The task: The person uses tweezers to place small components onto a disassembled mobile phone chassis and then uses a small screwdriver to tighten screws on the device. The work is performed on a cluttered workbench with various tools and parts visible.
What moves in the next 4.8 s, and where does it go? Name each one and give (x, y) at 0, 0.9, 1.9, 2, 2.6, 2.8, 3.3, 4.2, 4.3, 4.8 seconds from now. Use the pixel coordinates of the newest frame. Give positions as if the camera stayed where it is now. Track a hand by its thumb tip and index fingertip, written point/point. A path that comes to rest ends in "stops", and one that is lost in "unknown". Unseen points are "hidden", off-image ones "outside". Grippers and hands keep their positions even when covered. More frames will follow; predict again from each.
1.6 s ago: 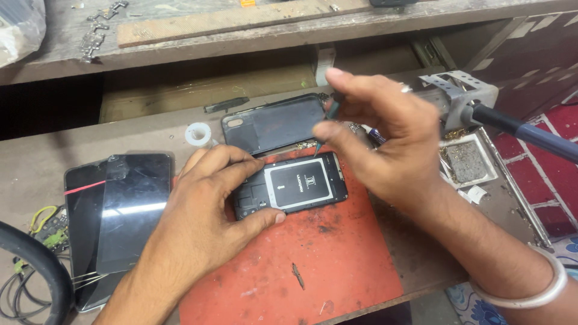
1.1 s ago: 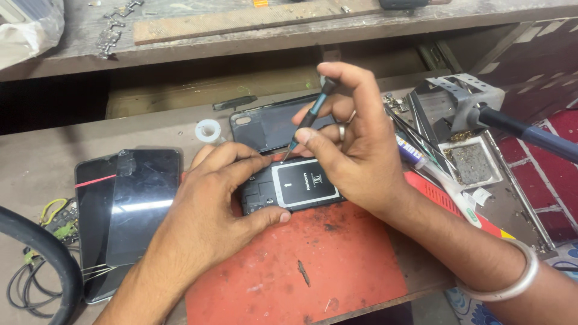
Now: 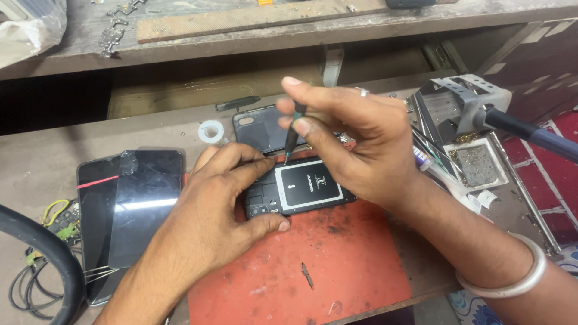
small black and teal screwdriver: (294, 131) (296, 136) (296, 125) (297, 133) (300, 129) (298, 138) (298, 133) (296, 138) (297, 136) (306, 131)
right hand: (301, 122)/(288, 81) (304, 124)/(288, 92) (293, 132)/(287, 92) (305, 129)/(291, 85) (292, 132)/(291, 90) (307, 132)/(299, 93) (287, 137)/(290, 101) (297, 131)/(295, 86) (305, 133)/(301, 89) (296, 139)/(301, 98)

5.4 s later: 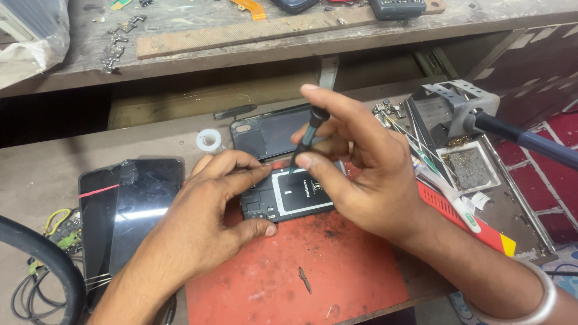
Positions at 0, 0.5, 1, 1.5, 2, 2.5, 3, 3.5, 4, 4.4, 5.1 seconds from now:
small black and teal screwdriver: (306, 139) (297, 175) (292, 179) (289, 187) (289, 194) (276, 200) (275, 201) (286, 195) (280, 199) (280, 203) (283, 199)
left hand: (271, 236)/(270, 170) (272, 236)/(270, 168) (270, 237)/(270, 169) (272, 237)/(271, 169) (272, 237)/(270, 169) (269, 232)/(270, 186) (272, 237)/(275, 178) (272, 237)/(271, 171) (273, 238)/(275, 173) stops
right hand: (304, 160)/(310, 88) (298, 190)/(296, 127) (293, 195)/(291, 136) (294, 206)/(280, 153) (292, 211)/(282, 160) (266, 210)/(251, 165) (287, 200)/(261, 173) (282, 212)/(275, 167) (274, 204)/(265, 170) (274, 228)/(268, 178) (281, 210)/(272, 172)

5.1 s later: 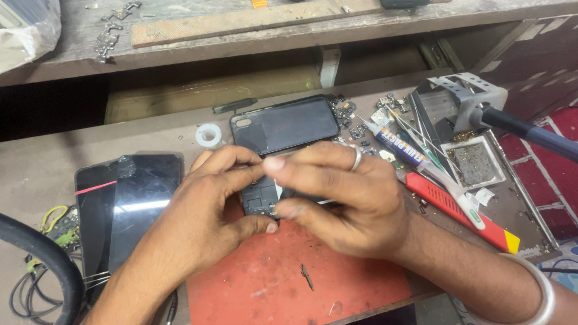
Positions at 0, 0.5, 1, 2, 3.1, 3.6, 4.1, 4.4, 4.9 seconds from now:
small black and teal screwdriver: (286, 193) (284, 195) (288, 193) (278, 199) (313, 174) (314, 173) (297, 193) stops
right hand: (284, 205)/(275, 166) (289, 195)/(274, 169) (276, 205)/(274, 160) (283, 198)/(270, 177) (313, 197)/(317, 133) (313, 197)/(318, 130) (302, 201)/(281, 164) (296, 215)/(269, 196) (292, 202)/(275, 188)

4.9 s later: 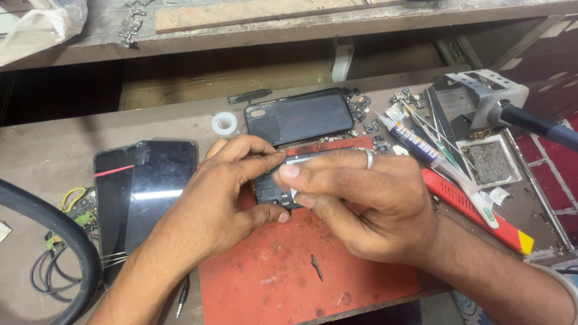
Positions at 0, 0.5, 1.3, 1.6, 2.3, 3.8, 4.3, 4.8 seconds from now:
small black and teal screwdriver: (314, 182) (314, 180) (358, 141) (308, 158) (278, 165) (259, 190) hidden hidden
left hand: (283, 223)/(288, 155) (284, 224)/(287, 155) (276, 219)/(280, 160) (257, 201)/(277, 153) (255, 196)/(280, 159) (256, 197)/(281, 161) (244, 194)/(267, 162) (256, 198)/(273, 160)
right hand: (309, 192)/(293, 177) (304, 197)/(316, 167) (355, 160)/(372, 87) (310, 179)/(313, 108) (278, 184)/(276, 118) (253, 210)/(235, 156) (259, 190)/(225, 170) (255, 197)/(232, 167)

